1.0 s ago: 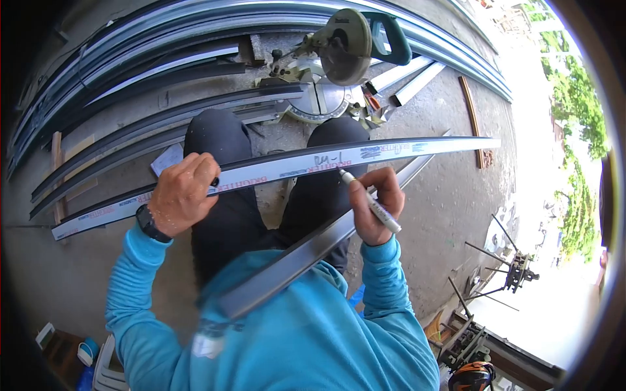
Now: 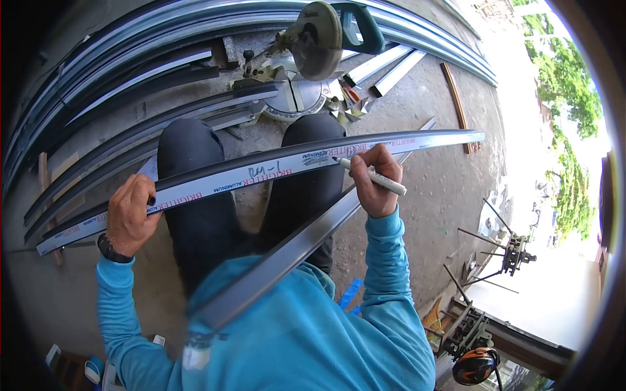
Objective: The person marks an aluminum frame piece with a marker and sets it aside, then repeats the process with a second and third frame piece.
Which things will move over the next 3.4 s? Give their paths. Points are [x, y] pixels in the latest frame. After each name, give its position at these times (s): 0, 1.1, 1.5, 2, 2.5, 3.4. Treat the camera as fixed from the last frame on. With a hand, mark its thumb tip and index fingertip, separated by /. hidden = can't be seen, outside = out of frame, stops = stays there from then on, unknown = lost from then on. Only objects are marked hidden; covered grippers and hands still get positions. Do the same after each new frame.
aluminum frame piece with printed white film: [262, 167] [265, 167] [267, 167] [243, 175] [232, 204] [291, 201]
white marker pen: [373, 176] [380, 176] [378, 175] [403, 176] [324, 220] [336, 172]
black marker cap: [152, 200] [151, 201] [151, 201] [103, 203] [204, 201] [277, 150]
left hand: [156, 203]/[149, 193] [156, 202]/[149, 193] [155, 202]/[148, 193] [112, 208]/[103, 198] [219, 223]/[193, 199] [318, 188]/[317, 145]
right hand: [356, 156]/[363, 165] [359, 156]/[367, 163] [360, 154]/[368, 162] [408, 171]/[396, 155] [344, 237]/[320, 203] [351, 157]/[321, 144]

